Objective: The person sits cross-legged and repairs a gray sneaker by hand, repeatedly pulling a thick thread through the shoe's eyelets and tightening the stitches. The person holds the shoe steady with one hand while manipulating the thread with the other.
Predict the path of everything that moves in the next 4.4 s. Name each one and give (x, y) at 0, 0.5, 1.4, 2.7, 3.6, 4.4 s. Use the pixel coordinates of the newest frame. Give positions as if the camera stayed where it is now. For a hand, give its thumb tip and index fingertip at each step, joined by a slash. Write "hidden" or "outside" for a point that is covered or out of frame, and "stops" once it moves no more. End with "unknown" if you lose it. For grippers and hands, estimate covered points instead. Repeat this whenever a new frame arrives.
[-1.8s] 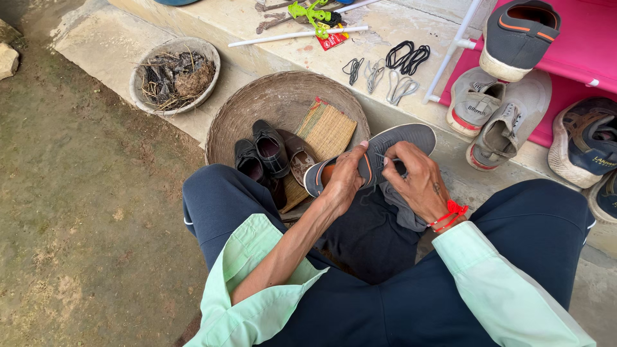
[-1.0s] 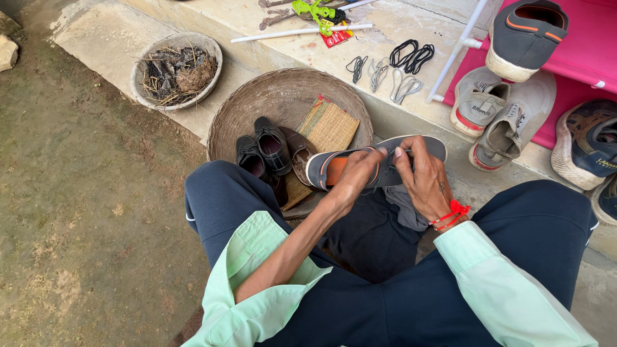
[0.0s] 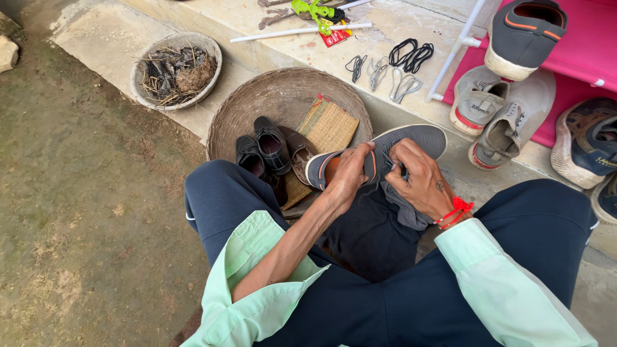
left hand: (368, 144)/(371, 156) (374, 147)/(373, 157) (388, 162)/(386, 166) (383, 161)/(378, 161) (388, 164)/(376, 169) (383, 156)/(371, 168)
right hand: (394, 171)/(398, 162) (398, 171)/(399, 160) (403, 148)/(405, 149) (392, 153)/(397, 158) (404, 144)/(404, 153) (390, 157)/(394, 160)

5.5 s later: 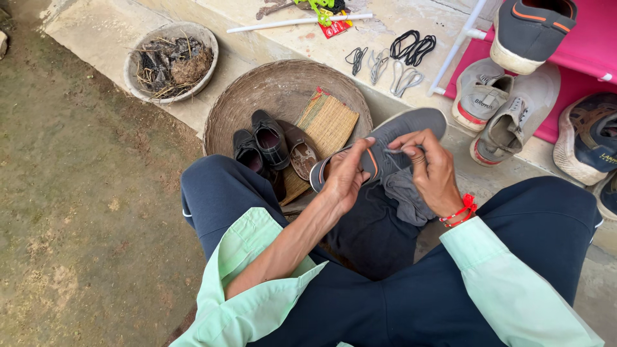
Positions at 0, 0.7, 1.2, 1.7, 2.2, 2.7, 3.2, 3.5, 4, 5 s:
thin gray shoelace: (391, 151) (401, 149) (395, 149) (386, 147) (386, 143) (383, 143) (393, 142) (389, 145) (386, 145) (396, 138)
left hand: (369, 142)/(374, 147) (381, 167)/(373, 142) (383, 148)/(386, 152) (385, 161)/(376, 141) (381, 155)/(373, 136) (380, 156)/(371, 137) (380, 155)/(371, 135) (383, 158)/(376, 139) (382, 158)/(373, 140) (380, 155)/(372, 135)
right hand: (405, 143)/(408, 148) (431, 131)/(420, 130) (413, 141)/(414, 131) (398, 160)/(403, 152) (405, 156)/(408, 142) (403, 153)/(409, 140) (415, 145)/(420, 139) (402, 152)/(403, 146) (398, 156)/(399, 145) (429, 131)/(435, 133)

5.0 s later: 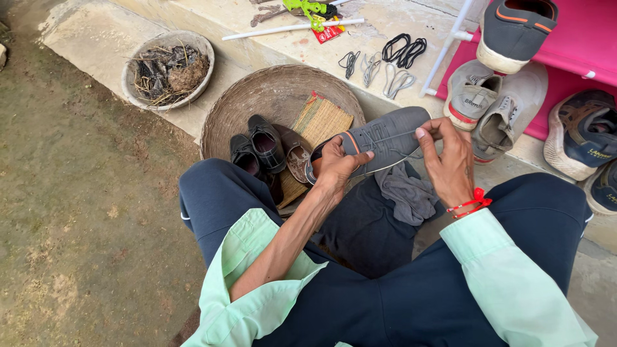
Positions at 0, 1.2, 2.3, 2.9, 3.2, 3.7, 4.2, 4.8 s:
gray sneaker with orange trim: (370, 147) (361, 145) (373, 156) (376, 158) stops
thin gray shoelace: (388, 139) (374, 141) (380, 157) stops
left hand: (372, 155)/(364, 136) (357, 148)/(354, 137) (375, 160)/(377, 141) (376, 154)/(366, 151) (372, 152)/(367, 147) (375, 155)/(371, 150) (377, 153)/(374, 147) (373, 152)/(372, 145)
right hand: (419, 131)/(424, 133) (406, 145)/(409, 139) (387, 160)/(390, 158) (398, 158)/(393, 155) (395, 152)/(393, 148) (384, 164)/(387, 155) (395, 151)/(396, 147) (389, 159)/(387, 150)

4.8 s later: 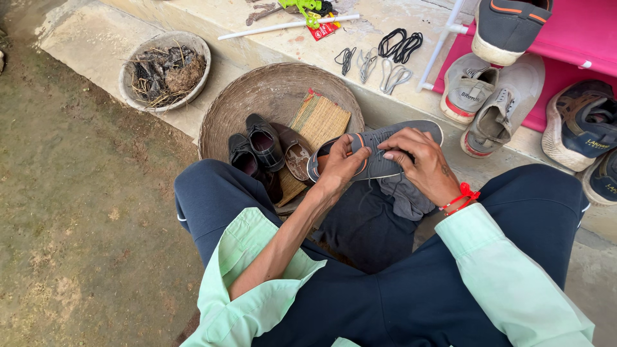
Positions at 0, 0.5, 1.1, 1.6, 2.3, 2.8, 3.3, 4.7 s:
thin gray shoelace: (378, 151) (377, 153) (372, 158) (379, 156) (377, 163) (374, 163) (383, 154) (381, 154)
right hand: (385, 155)/(383, 147) (383, 160)/(385, 154) (380, 167)/(380, 150) (386, 159)/(389, 155) (383, 165)/(385, 159) (381, 168)/(382, 149) (395, 148)/(394, 145) (389, 152)/(390, 150)

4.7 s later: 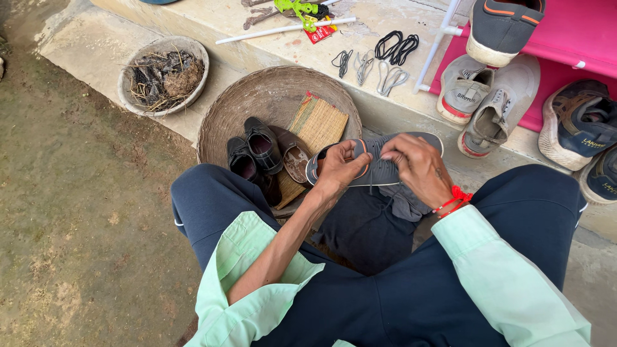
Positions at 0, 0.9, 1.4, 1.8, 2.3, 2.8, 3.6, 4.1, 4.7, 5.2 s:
gray sneaker with orange trim: (375, 160) (376, 159) (377, 157) (370, 150) (367, 151) (367, 148) (369, 156) stops
thin gray shoelace: (379, 157) (382, 158) (382, 154) (379, 149) (370, 146) (376, 144) (374, 154) (370, 153) (374, 153) (375, 152)
left hand: (370, 155)/(372, 151) (372, 154)/(372, 151) (371, 152)/(373, 147) (367, 144)/(368, 138) (357, 149)/(359, 144) (360, 147)/(362, 139) (361, 155)/(363, 147) stops
right hand: (387, 155)/(388, 153) (389, 153)/(391, 148) (387, 151)/(390, 147) (386, 144)/(388, 141) (377, 145)/(378, 141) (390, 138)/(386, 139) (380, 154)/(381, 150) (379, 154)/(380, 138) (384, 149)/(385, 145) (390, 150)/(385, 147)

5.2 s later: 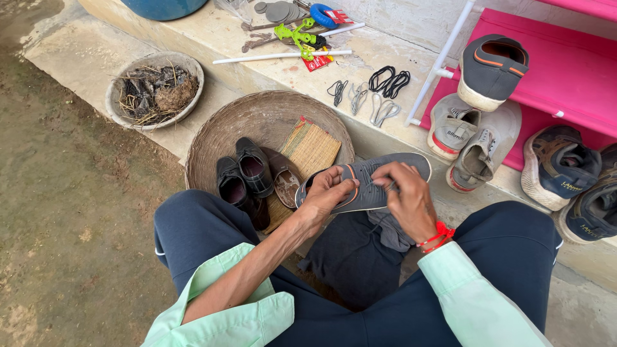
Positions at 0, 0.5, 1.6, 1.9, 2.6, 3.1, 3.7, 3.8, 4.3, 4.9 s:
gray sneaker with orange trim: (363, 183) (364, 186) (363, 185) (360, 184) (356, 181) (346, 183) (351, 185) (351, 184) (352, 181) (352, 171)
right hand: (384, 180)/(379, 176) (371, 192)/(375, 185) (381, 185)/(376, 183) (381, 185)/(376, 182) (386, 186)/(377, 178) (358, 205)/(363, 180) (366, 199)/(366, 182) (367, 199)/(366, 182) (377, 186)/(380, 178) (364, 194)/(366, 189)

